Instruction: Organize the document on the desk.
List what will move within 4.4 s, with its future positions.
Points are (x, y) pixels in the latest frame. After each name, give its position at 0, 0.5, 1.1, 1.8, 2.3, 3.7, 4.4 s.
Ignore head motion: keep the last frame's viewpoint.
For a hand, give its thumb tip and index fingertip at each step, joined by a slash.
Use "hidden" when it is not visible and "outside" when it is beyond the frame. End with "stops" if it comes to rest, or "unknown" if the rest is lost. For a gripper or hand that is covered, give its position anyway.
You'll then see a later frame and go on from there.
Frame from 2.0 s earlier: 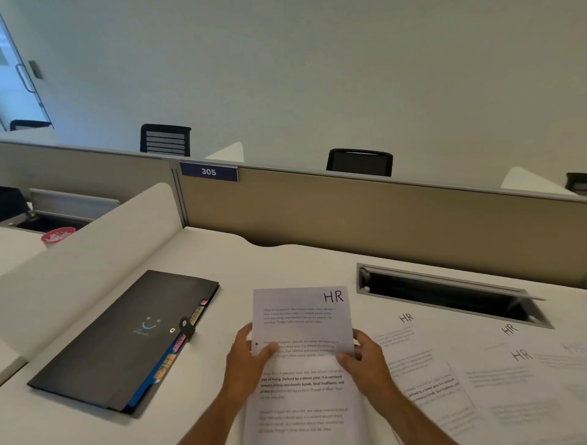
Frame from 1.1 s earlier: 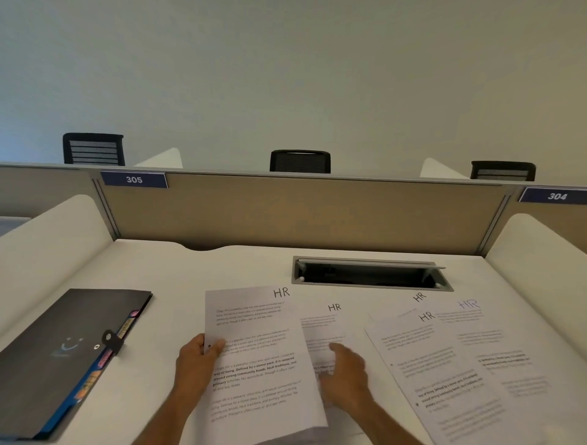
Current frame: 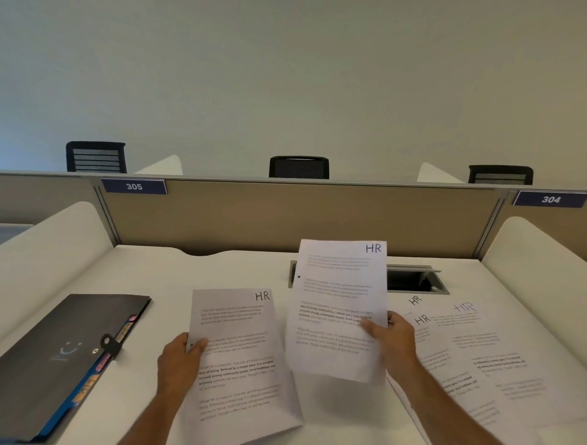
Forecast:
printed sheet marked HR in black: (238, 362) (284, 413) hidden hidden hidden hidden hidden
printed sheet marked HR in black: (338, 308) (300, 329) (300, 351) (297, 360) (307, 359) (290, 359) (272, 358)
printed sheet marked HR in black: (442, 385) (442, 385) (438, 383) (390, 386) (376, 358) hidden hidden
printed sheet marked HR in black: (405, 310) (405, 310) (405, 310) (405, 310) (405, 310) (386, 369) (362, 374)
left hand: (204, 340)/(203, 343) (247, 320)/(257, 331) (265, 351)/(265, 334) (260, 366)/(264, 341) (269, 369)/(274, 341) (254, 350)/(253, 338) (234, 352)/(233, 340)
right hand: (359, 324)/(367, 318) (334, 347)/(327, 338) (371, 361)/(384, 359) (387, 378)/(432, 364) (392, 349)/(390, 347) (353, 374)/(366, 358) (391, 375)/(399, 373)

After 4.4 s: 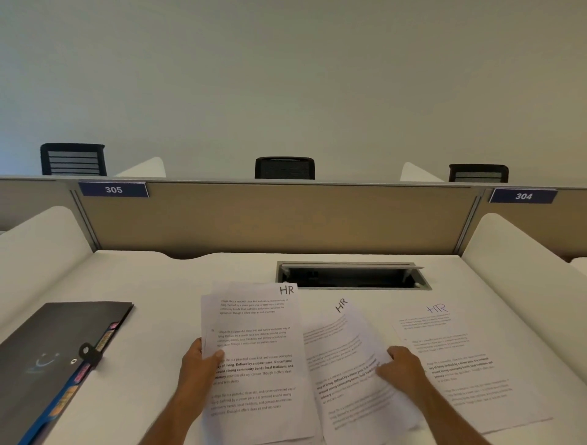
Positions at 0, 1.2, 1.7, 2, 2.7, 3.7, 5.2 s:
printed sheet marked HR in black: (349, 372) (297, 349) (298, 353) (310, 352) (313, 344) (292, 345) (313, 364)
printed sheet marked HR in blue: (463, 365) (463, 365) (461, 367) (422, 366) (419, 363) (389, 376) hidden
left hand: (219, 355)/(219, 344) (263, 338)/(259, 329) (258, 341)/(255, 329) (264, 339)/(262, 327) (272, 334)/(261, 324) (253, 338)/(249, 331) (259, 332)/(245, 318)
right hand: (376, 371)/(384, 368) (332, 353)/(332, 345) (413, 369)/(426, 361) (374, 349)/(375, 348) (334, 349)/(340, 328) (373, 362)/(391, 343) (351, 328)/(336, 330)

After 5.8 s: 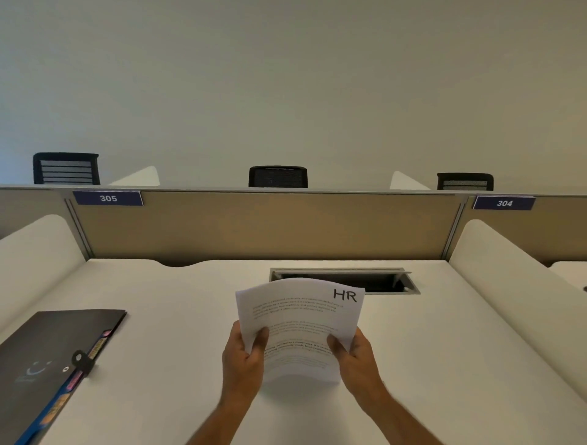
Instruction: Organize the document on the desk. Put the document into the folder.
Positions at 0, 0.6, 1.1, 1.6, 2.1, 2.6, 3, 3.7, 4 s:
black folder with smiley logo: (35, 374) (35, 374) (35, 374) (35, 374) (15, 388) (11, 388) stops
printed sheet marked HR in black: (299, 332) (292, 332) (239, 326) (166, 349) (152, 360) (152, 366) stops
left hand: (263, 329)/(259, 320) (266, 371)/(261, 356) (203, 358)/(203, 339) (85, 356)/(89, 363) (64, 395)/(39, 378) (55, 380)/(37, 354) (26, 392)/(46, 341) (38, 404)/(34, 365) (24, 392)/(49, 338)
right hand: (328, 339)/(329, 321) (317, 365)/(315, 349) (268, 338)/(264, 332) (192, 350)/(191, 344) (176, 360)/(173, 355) (177, 365)/(174, 358) stops

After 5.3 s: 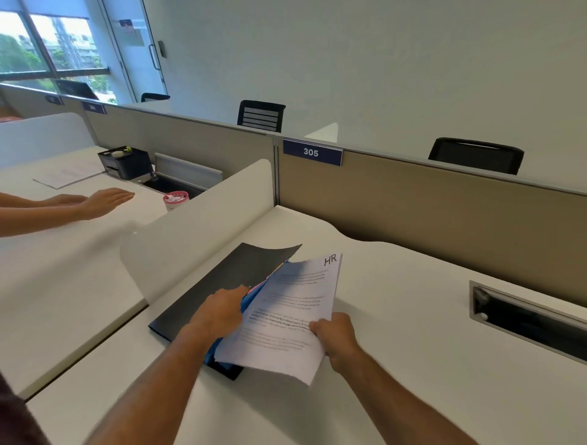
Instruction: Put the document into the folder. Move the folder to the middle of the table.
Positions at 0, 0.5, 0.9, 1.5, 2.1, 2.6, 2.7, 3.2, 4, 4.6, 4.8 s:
black folder with smiley logo: (222, 301) (227, 304) (229, 303) (231, 303) (232, 302) (233, 301) (231, 302) (234, 304) (283, 326) (390, 388) (432, 412)
printed sheet marked HR in black: (284, 317) (277, 317) (275, 319) (257, 326) (236, 350) hidden hidden hidden hidden hidden hidden
left hand: (240, 307)/(246, 296) (241, 309)/(252, 304) (248, 307)/(254, 308) (255, 310)/(257, 304) (256, 316)/(256, 306) (261, 323)/(258, 310) (259, 327)/(258, 311) (238, 305)/(209, 272) (263, 334)/(241, 303) (356, 387)/(328, 347) (393, 407)/(359, 363)
right hand: (313, 328)/(308, 318) (307, 315)/(306, 310) (304, 321)/(301, 316) (254, 312)/(258, 309) (249, 320)/(249, 322) (270, 320)/(277, 308) (278, 324)/(290, 302) (271, 310)/(295, 308) (344, 323)/(335, 336) (472, 397)/(457, 412) (524, 429)/(507, 444)

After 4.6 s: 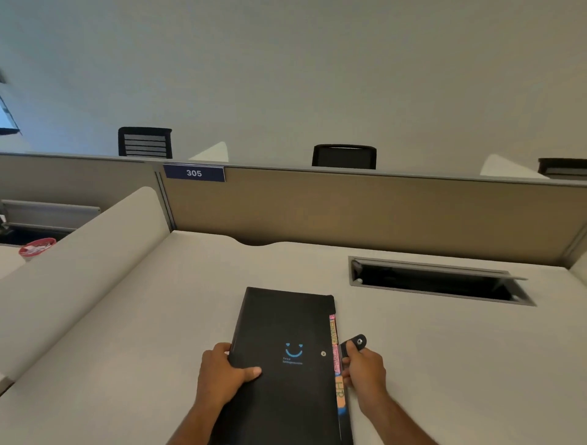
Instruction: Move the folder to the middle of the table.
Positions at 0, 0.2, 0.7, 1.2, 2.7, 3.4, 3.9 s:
black folder with smiley logo: (285, 362) (315, 366) (380, 380) (410, 379) (418, 380) stops
left hand: (262, 374)/(235, 350) (294, 378)/(264, 353) (361, 386)/(320, 353) (393, 388)/(347, 357) (390, 393)/(349, 344) stops
right hand: (351, 345)/(344, 361) (385, 353)/(377, 370) (454, 371)/(445, 387) (481, 369)/(477, 386) (480, 366)/(477, 363) (451, 376)/(451, 363) (459, 424)/(458, 394)

